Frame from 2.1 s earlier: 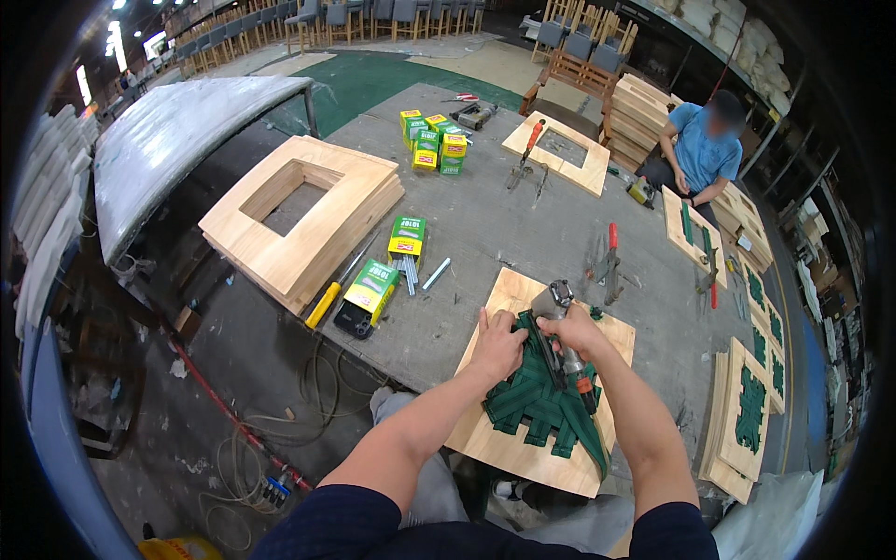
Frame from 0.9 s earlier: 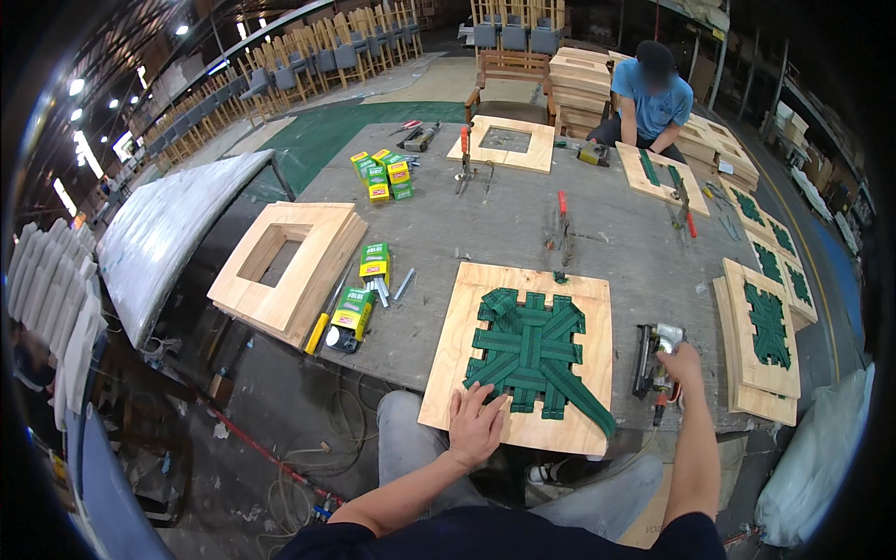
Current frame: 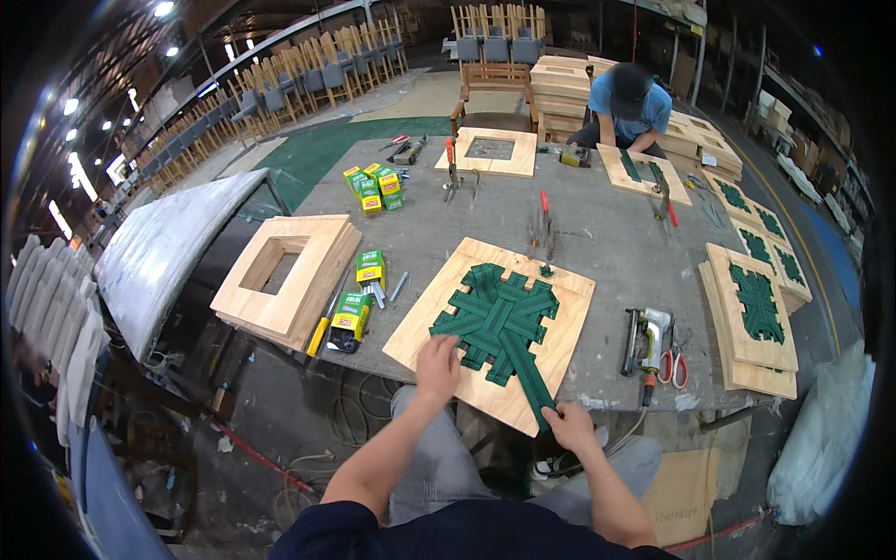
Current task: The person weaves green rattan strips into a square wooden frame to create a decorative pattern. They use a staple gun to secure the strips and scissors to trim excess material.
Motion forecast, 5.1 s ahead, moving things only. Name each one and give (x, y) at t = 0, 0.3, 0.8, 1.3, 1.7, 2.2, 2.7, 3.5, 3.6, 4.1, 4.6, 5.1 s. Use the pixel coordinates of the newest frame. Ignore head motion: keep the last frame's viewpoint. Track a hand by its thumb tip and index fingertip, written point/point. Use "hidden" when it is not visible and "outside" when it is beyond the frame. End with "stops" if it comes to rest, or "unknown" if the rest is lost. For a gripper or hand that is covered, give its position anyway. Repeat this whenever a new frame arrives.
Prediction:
long green webbing strap: (539, 396) (555, 436) (547, 437) (522, 404) (526, 410) (526, 422) (524, 428) (527, 421) (526, 420) (524, 416) (529, 418) (535, 417)
left hand: (457, 351)/(455, 339) (534, 409)/(542, 429) (564, 454)/(554, 480) (505, 386)/(507, 367) (514, 381)/(519, 355) (509, 382)/(515, 366) (513, 381)/(515, 369) (535, 451)/(530, 435) (540, 443)/(539, 423) (537, 439)/(541, 431) (542, 440)/(535, 436) (540, 440)/(533, 437)
right hand: (541, 415)/(554, 416) (569, 465)/(556, 472) (552, 391)/(536, 400) (516, 379)/(509, 388) (527, 411)/(516, 424) (530, 430)/(521, 445) (531, 440)/(526, 454) (530, 441)/(527, 434) (532, 443)/(525, 432) (533, 449)/(531, 445) (654, 342)/(668, 344) (628, 333)/(636, 333)

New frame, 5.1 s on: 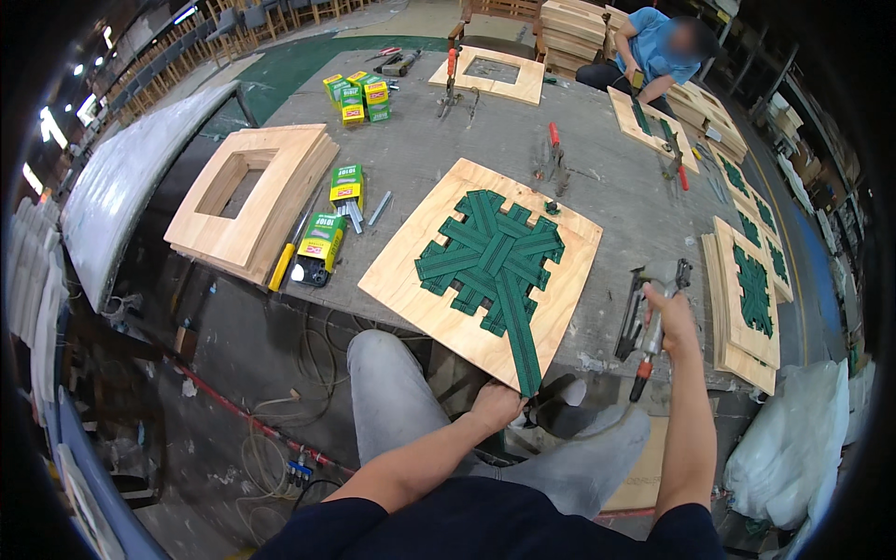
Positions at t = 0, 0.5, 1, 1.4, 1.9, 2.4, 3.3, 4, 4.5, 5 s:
pneumatic staple gun: (654, 318) (564, 358) (556, 359) (541, 361) (572, 372) (561, 359) (545, 352) (594, 361) (620, 334) (619, 341)
long green webbing strap: (526, 367) (535, 366) (534, 369) (529, 369) (523, 381) (478, 349) (481, 351) (477, 348) stops
left hand: (531, 394)/(523, 389) (534, 395)/(529, 391) (536, 398)/(529, 394) (536, 395)/(528, 391) (535, 383)/(541, 395) (513, 273)/(517, 288) (515, 276)/(519, 290) (508, 273)/(511, 288) stops
right hand: (640, 291)/(647, 291) (546, 345)/(549, 340) (534, 351)/(538, 347) (522, 356)/(527, 353) (555, 356)/(561, 353) (539, 340)/(547, 335) (523, 346)/(532, 333) (595, 325)/(594, 331) (631, 294)/(623, 300) (623, 308)/(620, 306)

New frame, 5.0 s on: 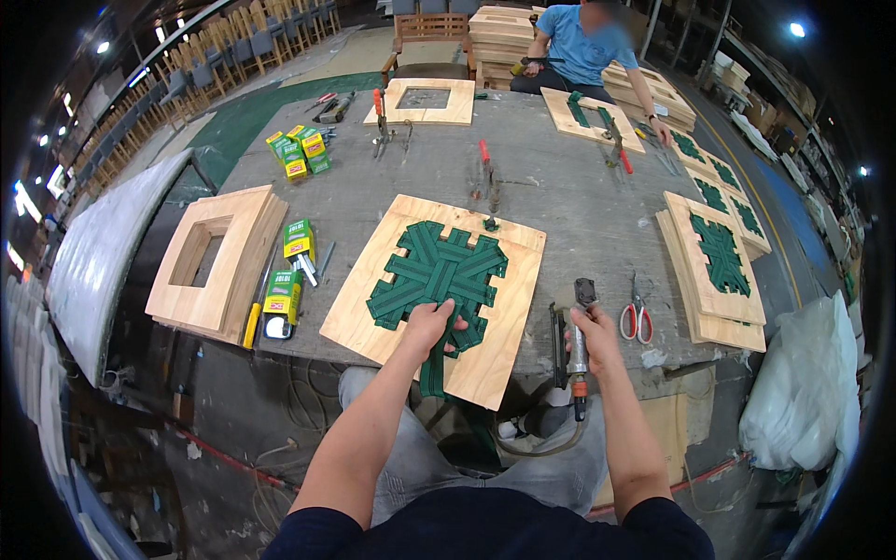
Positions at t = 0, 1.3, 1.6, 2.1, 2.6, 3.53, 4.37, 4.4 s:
pneumatic staple gun: (575, 340) (586, 318) stops
long green webbing strap: (433, 372) (431, 375) (440, 372) (450, 371) (351, 371) (376, 428) (369, 353) (370, 354)
red and white handled scissors: (636, 315) (562, 342) (521, 346) (511, 349) (635, 321) hidden hidden hidden
red-handled toggle clamp: (486, 174) (486, 174) (486, 174) (486, 174) (486, 174) (486, 174) (505, 185) (503, 181)
left hand: (452, 299)/(458, 315) (451, 299)/(460, 315) (463, 310)/(470, 325) (465, 314)/(472, 326) (265, 323)/(288, 283) (133, 325)/(134, 312) (187, 272)/(186, 258) (188, 273)/(187, 259)
right hand: (573, 308)/(572, 306) (560, 354)/(562, 320) (525, 354)/(518, 333) (508, 355)/(500, 338) (625, 321)/(639, 308) (506, 163)/(510, 162) (474, 135)/(484, 131) (477, 128)/(486, 126)

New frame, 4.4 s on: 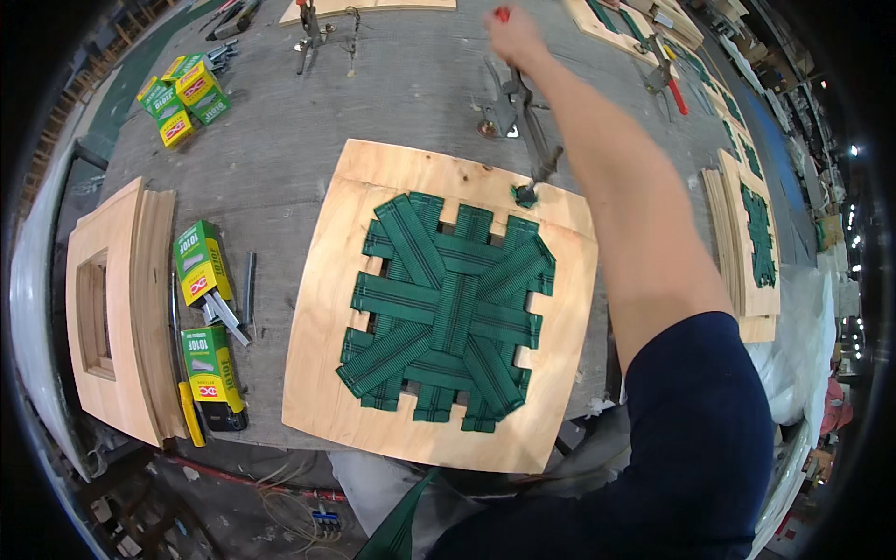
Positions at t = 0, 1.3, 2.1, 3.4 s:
wooden frame with green woven webbing: (449, 311) (633, 393) (772, 379) (820, 362)
long green webbing strap: (396, 526) (375, 527) (410, 479) (539, 455)
red-handled toggle clamp: (518, 95) (555, 72) stops
right hand: (479, 12)/(492, 9) (698, 403)/(685, 373) (747, 397)/(744, 371) (543, 464)/(513, 481)

